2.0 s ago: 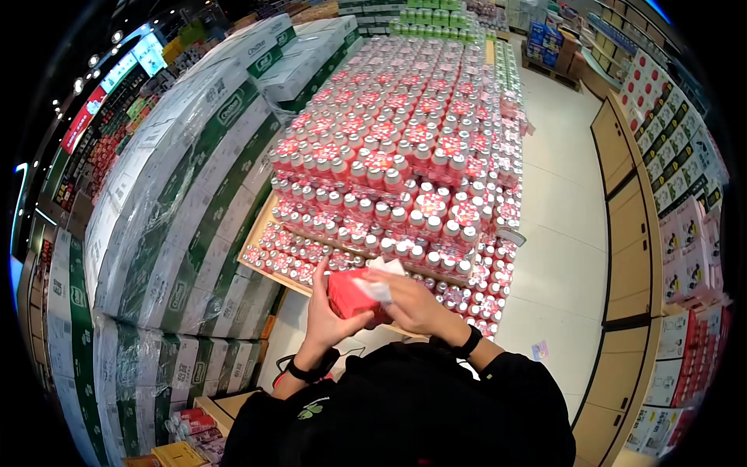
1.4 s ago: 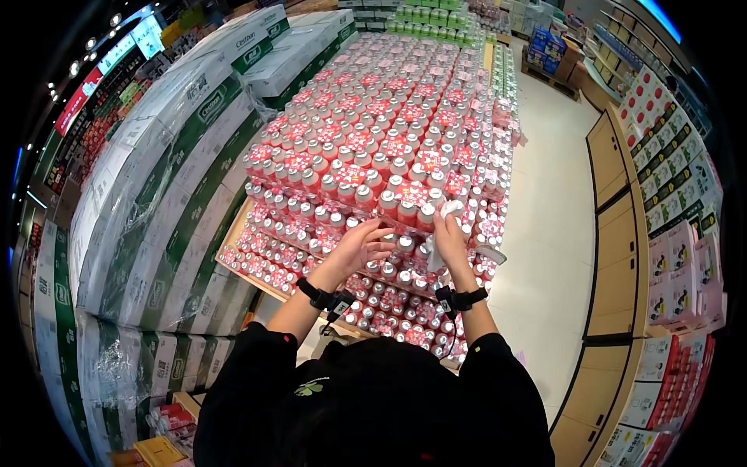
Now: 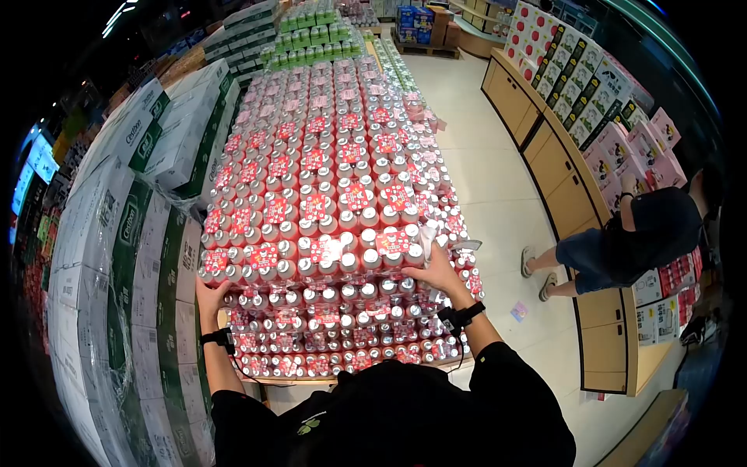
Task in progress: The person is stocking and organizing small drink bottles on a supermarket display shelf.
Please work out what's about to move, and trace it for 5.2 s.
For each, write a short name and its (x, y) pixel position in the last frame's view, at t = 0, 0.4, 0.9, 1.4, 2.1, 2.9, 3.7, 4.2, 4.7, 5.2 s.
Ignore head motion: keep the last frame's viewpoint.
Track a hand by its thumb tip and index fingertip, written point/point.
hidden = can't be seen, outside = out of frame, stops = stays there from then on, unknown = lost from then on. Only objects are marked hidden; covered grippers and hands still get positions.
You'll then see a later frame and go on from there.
white wiping cloth: (428, 237) (431, 236) (426, 239) (400, 369) (443, 460) (479, 453) (518, 429) (511, 434) (530, 461) outside
red six-pack of small bottles: (392, 248) (394, 247) (393, 246) (349, 286) stops
red six-pack of small bottles: hidden hidden hidden hidden hidden hidden outside (491, 465) (561, 465) outside
left hand: (234, 278)/(218, 262) (233, 280)/(212, 254) (231, 279)/(218, 256) (333, 419)/(314, 416) outside/(443, 466) (497, 457)/(497, 456) (491, 465)/(495, 461) (484, 464)/(489, 466) (555, 466)/outside outside
right hand: (408, 269)/(418, 233) (412, 267)/(418, 235) (406, 266)/(416, 237) (406, 367)/(395, 356) (440, 464)/(437, 458) (473, 453)/(461, 455) (512, 434)/(507, 435) (507, 439)/(499, 440) (528, 463)/(523, 464) outside

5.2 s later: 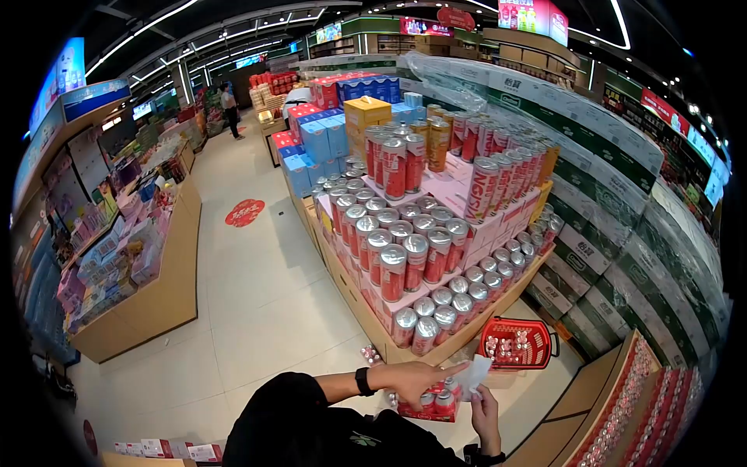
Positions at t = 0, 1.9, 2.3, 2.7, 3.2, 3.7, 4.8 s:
white wiping cloth: (472, 376) hidden hidden hidden (636, 369) (636, 384) (636, 386)
red six-pack of small bottles: (428, 400) hidden hidden (627, 341) (632, 359) (651, 358) (650, 363)

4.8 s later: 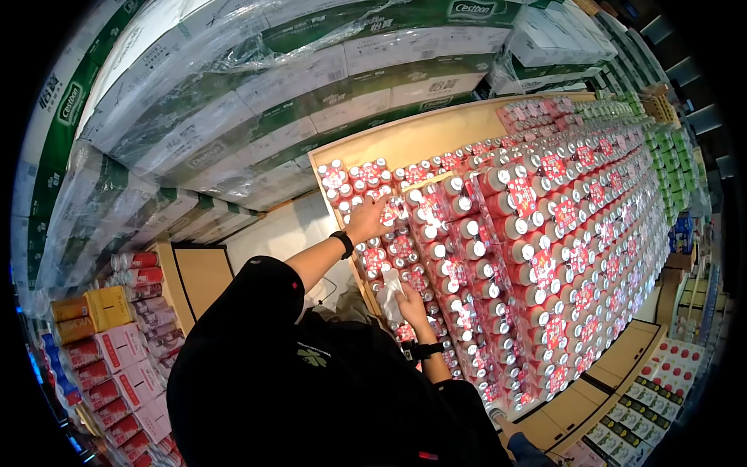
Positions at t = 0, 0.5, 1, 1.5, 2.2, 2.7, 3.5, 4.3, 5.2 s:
white wiping cloth: (391, 294) (379, 297) (362, 314) (302, 351) (303, 399) (315, 359) (290, 353) outside outside
red six-pack of small bottles: (386, 211) (383, 213) (395, 226) stops
red six-pack of small bottles: hidden hidden hidden (272, 307) (272, 307) (268, 304) (263, 397) outside outside
left hand: (394, 229)/(390, 195) (391, 227)/(384, 194) (308, 247)/(314, 258) (281, 367)/(282, 362) (271, 369)/(266, 364) (269, 300)/(251, 310) (261, 410)/(236, 399) outside outside
right hand: (400, 290)/(398, 282) (390, 296)/(388, 287) (369, 300)/(367, 297) (309, 354)/(311, 350) (301, 387)/(307, 388) (317, 348)/(322, 353) (297, 358)/(298, 348) outside outside

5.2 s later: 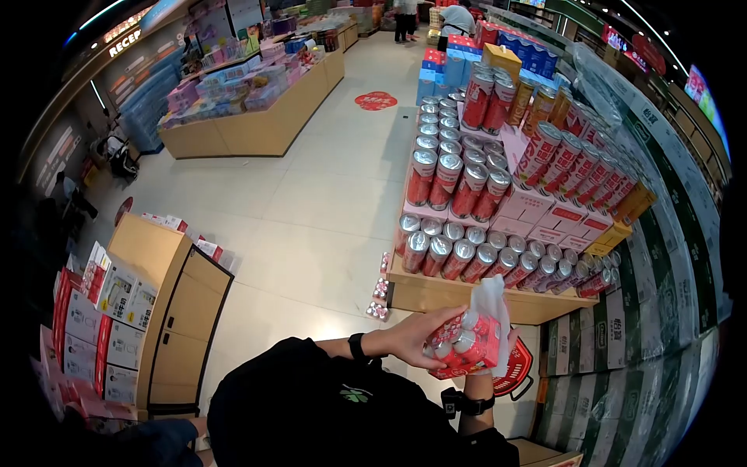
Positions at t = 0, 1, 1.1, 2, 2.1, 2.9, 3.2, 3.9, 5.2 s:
white wiping cloth: (493, 313) (546, 430) (552, 443) outside outside outside outside (478, 397) (355, 320)
red six-pack of small bottles: (463, 342) (522, 413) (527, 422) outside outside outside stops
left hand: (448, 362)/(468, 300) (528, 427)/(561, 397) (533, 435)/(563, 408) outside outside outside (536, 459)/(535, 455) (442, 359)/(436, 361) (367, 267)/(372, 263)
right hand: (519, 329)/(500, 302) (564, 449)/(555, 431) (563, 464)/(555, 448) outside outside outside outside (503, 404)/(495, 391) (370, 317)/(367, 318)

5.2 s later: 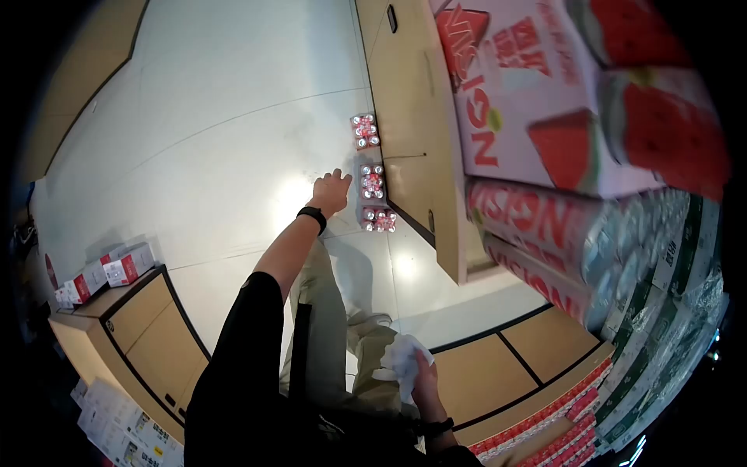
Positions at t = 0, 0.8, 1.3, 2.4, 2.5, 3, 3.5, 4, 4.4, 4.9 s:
white wiping cloth: (404, 363) (395, 332) (485, 452) (622, 442) (625, 436) (585, 435) (574, 434) (580, 429) (581, 417) (585, 401)
red six-pack of small bottles: (365, 131) (297, 173) (341, 421) (630, 446) (626, 449) (610, 437) (598, 418) (591, 413) (593, 412) (586, 415)
left hand: (347, 192)/(351, 175) (315, 168)/(298, 150) (317, 405)/(306, 358) (617, 438)/(630, 417) (615, 443)/(628, 425) (602, 429)/(607, 432) (591, 413)/(589, 418) (583, 412)/(596, 402) (588, 407)/(598, 397) (672, 386)/(672, 381)
right hand: (428, 350)/(418, 342) (414, 316)/(404, 315) (510, 445)/(496, 429) (615, 453)/(621, 438) (614, 449)/(621, 435) (582, 439)/(590, 429) (569, 439)/(577, 430) (575, 434)/(582, 425) (576, 423)/(582, 415) (588, 404)/(588, 395)

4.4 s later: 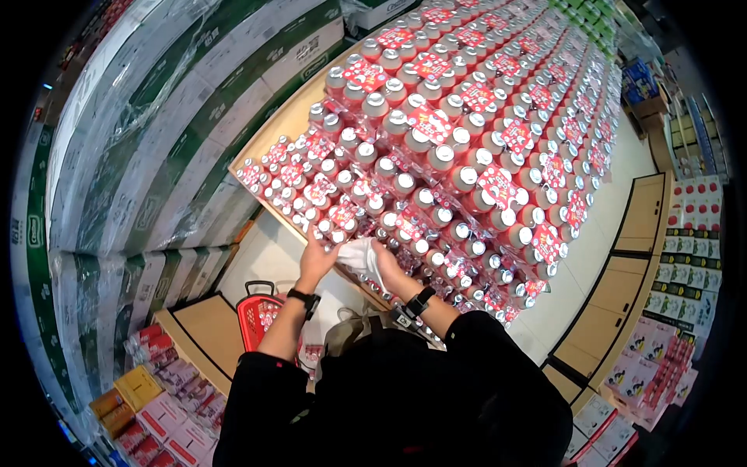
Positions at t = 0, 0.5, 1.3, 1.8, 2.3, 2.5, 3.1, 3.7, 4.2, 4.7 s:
white wiping cloth: (361, 260) (338, 320) (374, 435) (377, 417) (370, 380) (373, 385) (375, 447) (325, 466) (373, 422) (389, 327)
red six-pack of small bottles: (338, 222) (352, 233) stops
red six-pack of small bottles: (353, 418) (353, 418) (353, 418) (357, 416) (361, 413) (362, 412) outside outside (347, 406) (363, 262)
left hand: (342, 241)/(317, 220) (187, 367)/(183, 358) (367, 452)/(365, 448) (370, 425)/(369, 424) (348, 404)/(347, 408) (358, 410)/(356, 417) outside outside (353, 418)/(315, 396) (370, 280)/(366, 248)
right hand: (378, 237)/(360, 243) (337, 296)/(330, 305) (355, 429)/(356, 431) (364, 413)/(368, 412) (360, 375)/(362, 377) (363, 381)/(365, 382) (362, 447)/(364, 442) outside/(320, 463) (358, 397)/(334, 400) (414, 315)/(388, 300)

